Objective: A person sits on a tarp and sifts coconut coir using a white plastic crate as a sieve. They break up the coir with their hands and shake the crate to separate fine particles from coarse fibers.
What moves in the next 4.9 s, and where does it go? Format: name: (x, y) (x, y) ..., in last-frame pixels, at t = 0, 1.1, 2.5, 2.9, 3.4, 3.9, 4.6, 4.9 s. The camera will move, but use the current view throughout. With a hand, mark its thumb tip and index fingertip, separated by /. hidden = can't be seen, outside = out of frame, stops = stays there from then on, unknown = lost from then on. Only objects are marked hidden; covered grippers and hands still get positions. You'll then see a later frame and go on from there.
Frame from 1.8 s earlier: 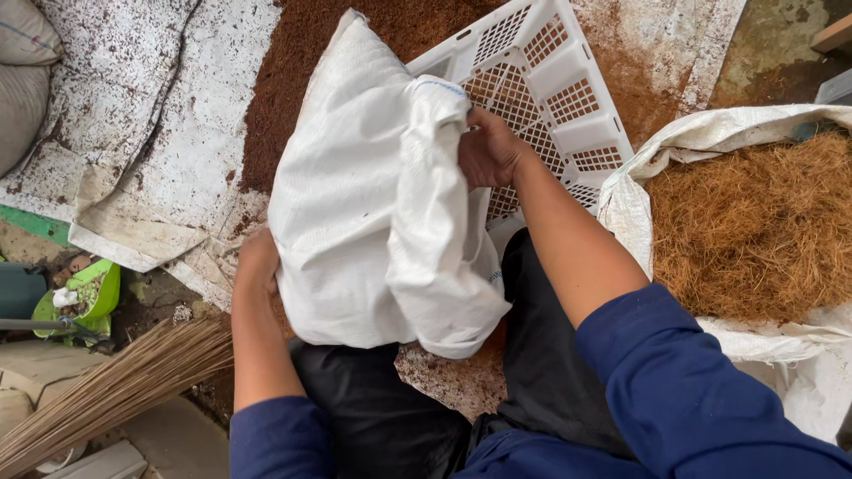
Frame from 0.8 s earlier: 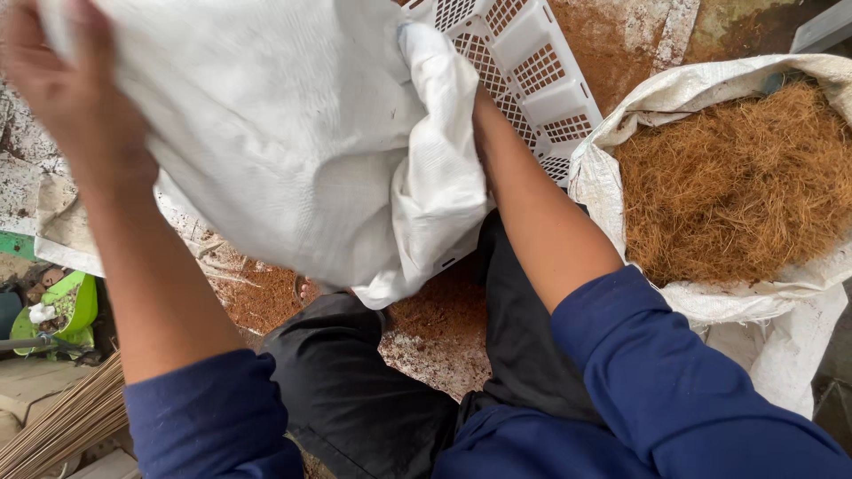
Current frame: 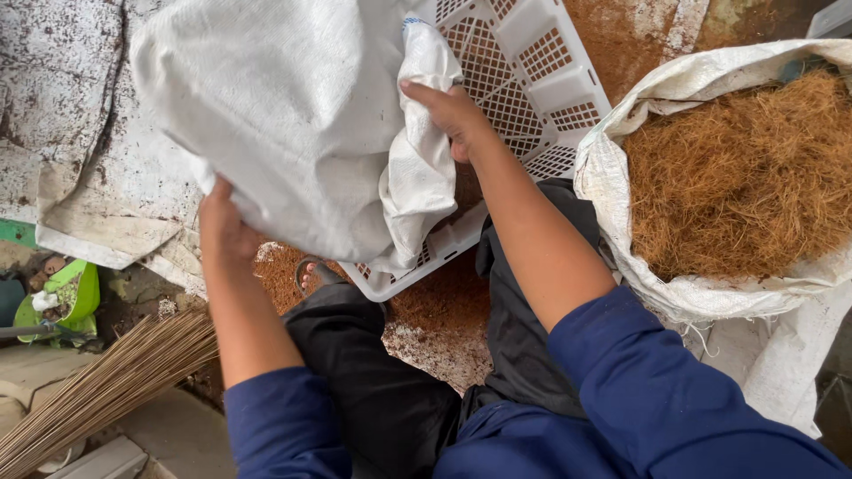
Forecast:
white woven sack with blue stripe: (300, 126) (289, 123) (252, 131) (224, 139) (213, 141) (208, 150) (214, 159) (209, 152)
bunch of brown coconut coir: (466, 186) (451, 187) (389, 161) (394, 166) (376, 174) (373, 171) (324, 162) (359, 167)
left hand: (227, 176)/(251, 177) (179, 169)/(198, 143) (216, 155)/(166, 146) (161, 171)/(137, 149) (147, 164)/(123, 144) (141, 175)/(116, 153) (122, 178)/(114, 176) (121, 181)/(117, 178)
right hand: (403, 92)/(446, 102) (361, 65)/(351, 52) (367, 228)/(383, 134) (417, 189)/(437, 157) (371, 197)/(389, 166) (342, 165)/(373, 153) (385, 121)/(380, 79) (400, 159)/(403, 141)

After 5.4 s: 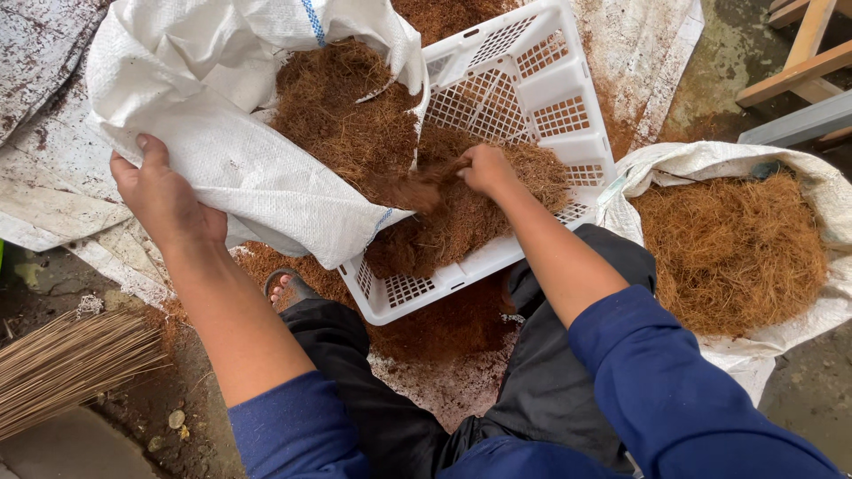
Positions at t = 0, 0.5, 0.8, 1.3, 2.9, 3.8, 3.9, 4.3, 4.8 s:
white woven sack with blue stripe: (246, 130) (248, 130) (247, 136) (253, 129) hidden (147, 400) stops
bunch of brown coconut coir: (446, 193) (472, 188) (460, 206) (472, 204) (472, 204) (471, 182) (474, 165) (460, 152) (442, 142)
left hand: (145, 142)/(141, 135) (148, 141)/(146, 138) (140, 147)/(141, 141) (129, 144)/(110, 133) unknown
right hand: (463, 186)/(454, 174) (405, 216)/(403, 211) (454, 178)/(454, 178) (422, 152)/(431, 156) (332, 242)/(320, 224) (463, 182)/(461, 155) (448, 182)/(449, 139) (432, 196)/(431, 138) (447, 158)/(439, 135)

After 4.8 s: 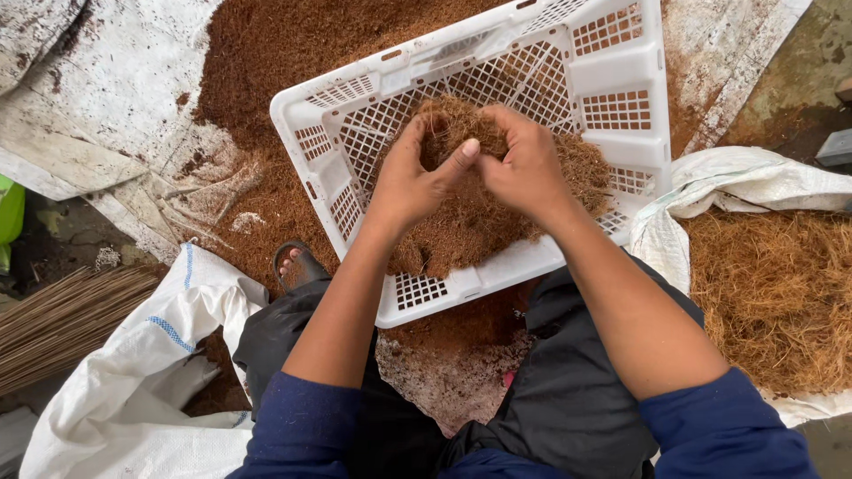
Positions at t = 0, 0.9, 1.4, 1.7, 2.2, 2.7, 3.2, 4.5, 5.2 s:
bunch of brown coconut coir: (462, 166) (454, 176) (452, 172) (454, 177) (477, 180) (490, 166) (455, 183) (420, 199) (438, 199)
left hand: (485, 159)/(454, 131) (460, 161)/(448, 127) (445, 164)/(441, 137) (424, 156)/(418, 146) (452, 190)/(432, 131) (504, 205)/(501, 154) (421, 124)/(415, 171) (402, 194)/(377, 169) (439, 198)/(427, 166)
right hand: (471, 165)/(464, 137) (459, 171)/(457, 154) (464, 157)/(468, 146) (492, 154)/(480, 120) (517, 96)/(501, 149) (506, 116)/(490, 137) (488, 120)/(483, 114) (477, 153)/(479, 137) (461, 156)/(435, 133)

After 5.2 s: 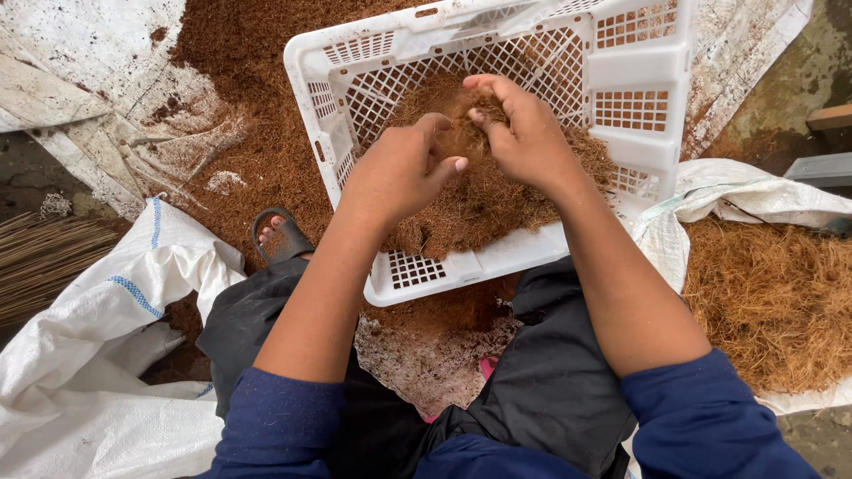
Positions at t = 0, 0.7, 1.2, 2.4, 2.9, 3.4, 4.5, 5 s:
bunch of brown coconut coir: (473, 173) (473, 167) (476, 158) (478, 162) (477, 164) (482, 163) (474, 146) (465, 135)
left hand: (463, 174)/(451, 138) (447, 169)/(434, 134) (431, 181)/(419, 143) (421, 187)/(402, 150) (402, 190)/(383, 157) (403, 192)/(380, 170) (493, 143)/(480, 91) (474, 141)/(448, 85)
right hand: (489, 132)/(464, 104) (479, 139)/(491, 106) (488, 190)/(462, 171) (458, 210)/(440, 160) (459, 155)/(492, 148) (422, 260)/(404, 239) (498, 94)/(487, 116) (501, 78)/(495, 94)

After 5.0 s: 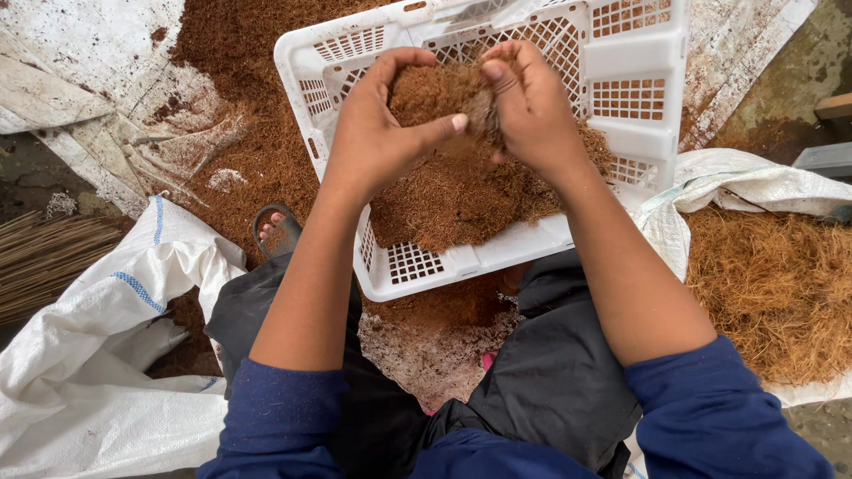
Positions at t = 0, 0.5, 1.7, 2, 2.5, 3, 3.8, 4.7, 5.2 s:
bunch of brown coconut coir: (455, 126) (467, 145) (458, 119) (448, 118) (461, 119) (455, 122) (453, 119) (450, 118) (451, 130)
left hand: (464, 131)/(436, 75) (468, 102)/(461, 102) (464, 118)/(450, 76) (437, 76)/(428, 121) (444, 81)/(454, 81) (430, 72)/(422, 108) (416, 86)/(408, 105) (428, 86)/(426, 118) (395, 158)/(402, 101)
right hand: (491, 68)/(486, 84) (492, 82)/(480, 99) (465, 136)/(463, 101) (466, 109)/(444, 87) (469, 117)/(461, 81) (470, 132)/(455, 99) (494, 103)/(478, 84) (491, 98)/(476, 103) (483, 108)/(474, 78)

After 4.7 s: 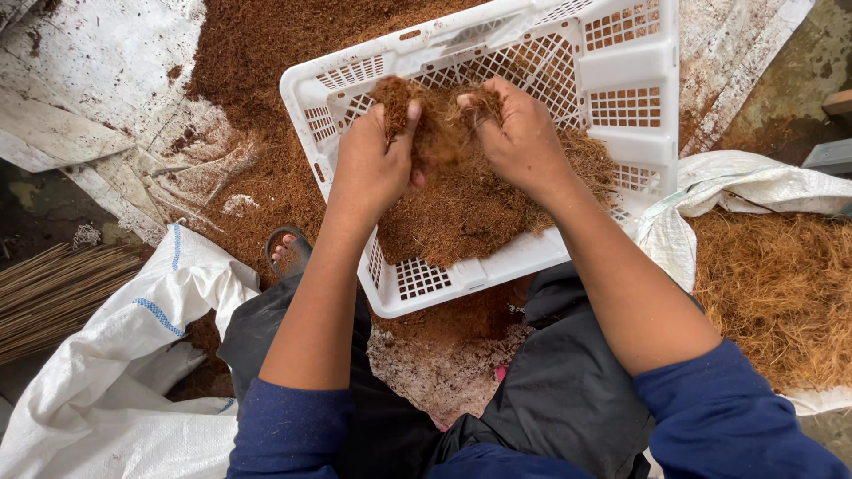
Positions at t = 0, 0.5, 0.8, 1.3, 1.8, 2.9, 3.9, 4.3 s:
bunch of brown coconut coir: (446, 140) (449, 150) (467, 172) (464, 164) (490, 158) (474, 182) (479, 171) (486, 166)
left hand: (422, 112)/(423, 142) (396, 180)/(400, 125) (407, 176)/(394, 147) (413, 206)/(394, 172) (394, 208)/(375, 171) (387, 212)/(364, 193) (382, 212)/(365, 198) (388, 216)/(370, 201)
right hand: (485, 119)/(471, 124) (478, 128)/(468, 100) (469, 121)/(472, 133) (477, 183)/(472, 170) (524, 100)/(562, 77) (441, 175)/(470, 107) (419, 271)/(424, 219) (468, 202)/(452, 186)

